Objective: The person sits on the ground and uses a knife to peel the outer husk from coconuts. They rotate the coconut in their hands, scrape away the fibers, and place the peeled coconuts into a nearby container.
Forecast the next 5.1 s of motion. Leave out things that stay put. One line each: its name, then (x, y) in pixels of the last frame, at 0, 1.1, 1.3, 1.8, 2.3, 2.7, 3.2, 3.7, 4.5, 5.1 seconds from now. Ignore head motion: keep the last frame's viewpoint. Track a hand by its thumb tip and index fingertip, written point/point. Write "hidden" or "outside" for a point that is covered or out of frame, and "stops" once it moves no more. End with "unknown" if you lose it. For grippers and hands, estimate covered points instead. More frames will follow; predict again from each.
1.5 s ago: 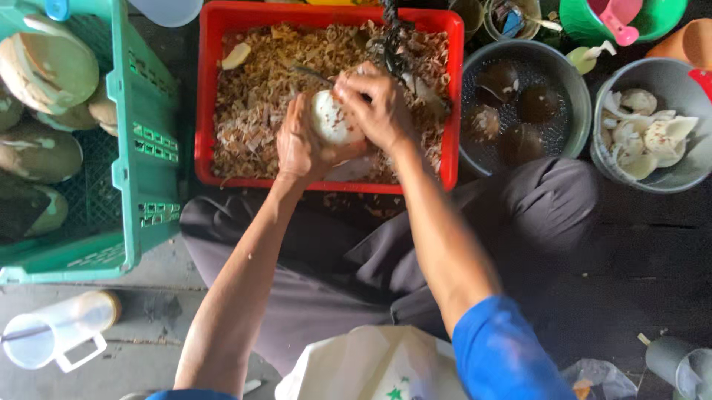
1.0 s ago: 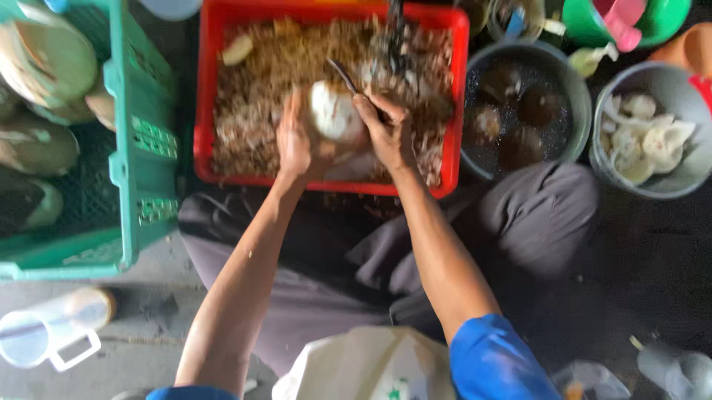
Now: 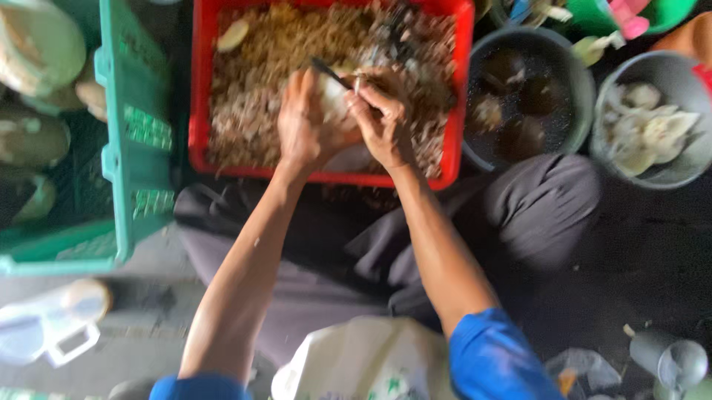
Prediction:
white peeled coconut: (335, 100) (335, 103) (336, 103) (336, 97) (340, 102) (335, 108) (346, 104) (343, 102) (346, 109) (341, 102)
small peeling knife: (334, 76) (360, 56) (396, 61) (333, 63) (353, 58) (369, 68) (335, 54) hidden hidden (403, 53)
left hand: (357, 109)/(319, 64) (355, 140)/(318, 62) (351, 147)/(315, 53) (361, 113)/(321, 60) (367, 127)/(321, 66) (357, 124)/(320, 70) (364, 135)/(323, 69) (364, 133)/(322, 69) (367, 140)/(323, 65) (366, 139)/(312, 60)
right hand: (352, 90)/(348, 85) (372, 79)/(367, 72) (401, 87)/(397, 78) (364, 88)/(365, 81) (363, 90)/(361, 80) (385, 89)/(381, 82) (353, 76)/(347, 75) (356, 97)/(355, 90) (348, 79)/(345, 76) (405, 72)/(396, 68)

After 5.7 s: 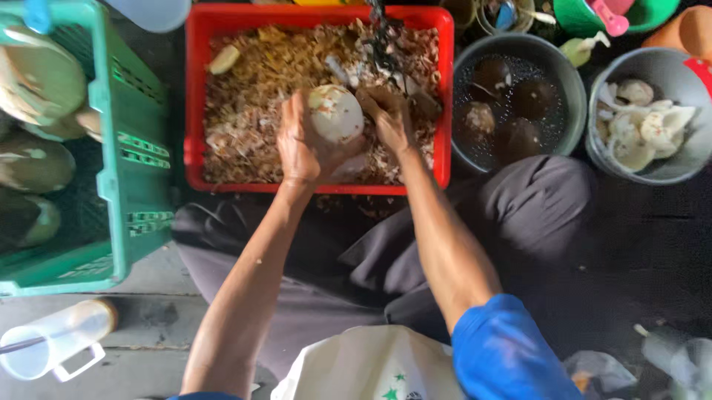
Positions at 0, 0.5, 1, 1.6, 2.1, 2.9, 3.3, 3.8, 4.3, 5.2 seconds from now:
white peeled coconut: (334, 114) (328, 125) (317, 124) (316, 123) (313, 123) (317, 120) (321, 120) (319, 123) (314, 128) (314, 128)
large knife with pale handle: (418, 98) (418, 98) (411, 85) (398, 88) (391, 96) (371, 95) (375, 89) (341, 125) (376, 116) (396, 152)
black knotted cord: (380, 47) (380, 47) (380, 47) (380, 47) (380, 47) (380, 47) (380, 47) (380, 47) (380, 47) (392, 105)
left hand: (361, 136)/(308, 87) (351, 167)/(322, 93) (348, 156)/(290, 88) (335, 169)/(292, 91) (335, 169)/(297, 80) (348, 156)/(290, 75) (345, 166)/(312, 85) (340, 170)/(280, 93) (302, 127)/(237, 94) (392, 25)/(379, 13)
right hand: (358, 88)/(352, 81) (372, 103)/(371, 104) (418, 102)/(421, 97) (406, 147)/(415, 125) (401, 145)/(406, 141) (399, 152)/(390, 138) (399, 149)/(393, 136) (382, 184)/(381, 163) (408, 173)/(392, 165) (445, 183)/(446, 180)

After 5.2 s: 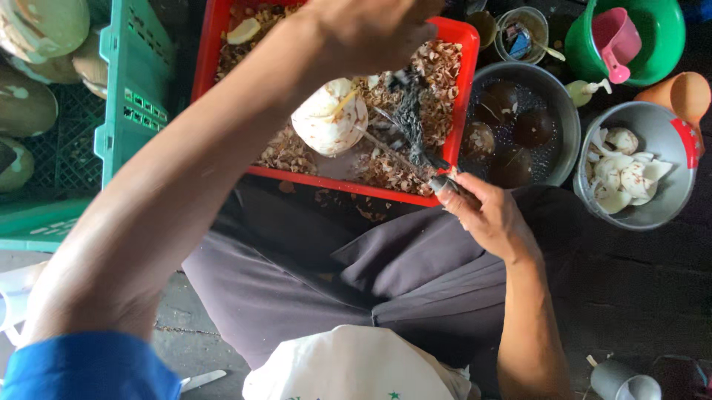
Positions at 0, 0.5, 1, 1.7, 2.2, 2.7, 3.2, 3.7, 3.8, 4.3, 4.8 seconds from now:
white peeled coconut: (330, 118) (330, 118) (330, 118) (337, 111) (339, 113) (338, 109) (344, 109) (346, 109) (344, 109) (348, 106) (348, 104)
large knife with pale handle: (406, 159) (556, 101) (420, 121) (396, 82) (357, 115) (360, 117) (351, 98) (358, 126) (362, 135) (363, 150) (360, 158)
black knotted cord: (409, 111) (426, 112) (455, 75) (411, 71) (372, 67) stops
left hand: (424, 32)/(414, 18) (372, 98)/(341, 87) (512, 47)/(537, 27) (355, 161)/(318, 59) (348, 157)/(310, 71) (331, 88)/(313, 80) (332, 95)/(320, 85) (329, 92)/(319, 85) (329, 94)/(319, 84) (332, 99)/(320, 83) (347, 101)/(322, 83)
right hand: (444, 196)/(444, 193) (568, 145)/(521, 134) (455, 160)/(439, 162) (411, 137)/(398, 125) (379, 169)/(378, 164) (380, 176)/(385, 171) (375, 167)/(380, 157) (375, 179)/(383, 170) (376, 185)/(383, 177) (371, 178)/(382, 174) (369, 171)/(376, 159)

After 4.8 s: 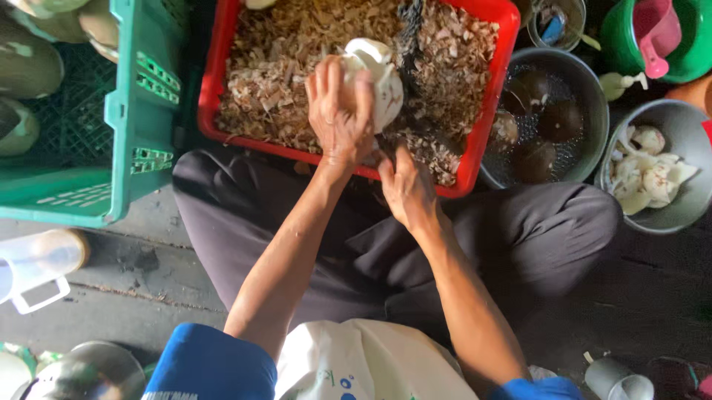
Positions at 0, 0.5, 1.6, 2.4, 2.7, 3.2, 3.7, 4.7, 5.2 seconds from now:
white peeled coconut: (372, 84) (364, 84) (358, 85) (510, 66) (499, 87) (497, 98) (490, 112) (521, 105) (556, 154)
white coconut half: hidden hidden hidden (670, 108) (508, 159) (470, 161) (483, 167) (581, 134) (562, 133)
large knife with pale handle: (378, 142) (372, 121) (430, 112) stops
left hand: (370, 80)/(345, 59) (363, 94)/(332, 57) (339, 90)/(330, 46) (464, 42)/(485, 39) (462, 62)/(475, 59) (459, 82)/(468, 80) (459, 106)/(461, 98) (501, 114)/(491, 85) (540, 142)/(539, 118)
right hand: (386, 156)/(393, 144) (395, 148)/(386, 165) (370, 138)/(402, 54) (670, 159)/(683, 98) (507, 179)/(517, 149) (464, 160)/(478, 144) (488, 160)/(486, 157) (610, 138)/(625, 125) (556, 150)/(560, 131)

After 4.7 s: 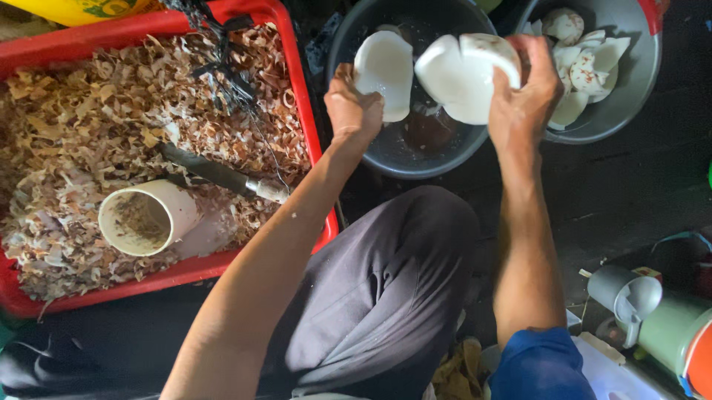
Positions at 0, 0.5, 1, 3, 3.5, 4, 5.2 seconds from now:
white peeled coconut: (384, 76) (433, 129) (389, 105) (545, 107) (582, 82) stops
white coconut half: (467, 76) (448, 81) (471, 122) hidden hidden hidden hidden
brown coconut with white patches: (378, 97) (378, 97) (378, 97) (378, 97) (376, 115) (387, 98) outside
left hand: (378, 84)/(353, 55) (425, 107)/(414, 77) (371, 93)/(359, 85) (375, 141)/(355, 84) (210, 309)/(164, 280) (142, 313)/(136, 305) (139, 252)/(131, 246)
right hand: (500, 67)/(508, 47) (447, 106)/(447, 77) (487, 114)/(478, 108) (530, 115)/(533, 95) (373, 129)/(366, 87) (384, 115)/(408, 72) outside

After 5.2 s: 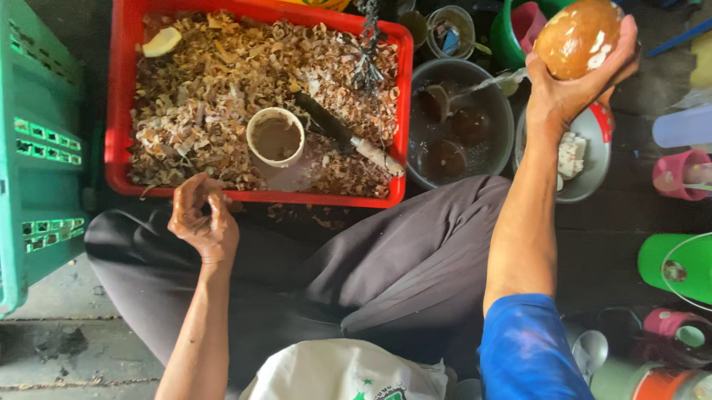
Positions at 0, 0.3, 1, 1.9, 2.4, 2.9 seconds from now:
brown coconut with white patches: (578, 39) (583, 44) (572, 55) (591, 62) (596, 56) (591, 52)
left hand: (213, 184)/(206, 177) (223, 182)/(214, 174) (229, 173)/(222, 169) (228, 174)/(224, 168) (227, 177)/(219, 170) (228, 176)/(219, 171)
right hand: (537, 64)/(628, 20) (540, 64)/(633, 30) (552, 51)/(573, 45) (567, 50)/(640, 41) (565, 54)/(645, 43) (559, 57)/(633, 47)

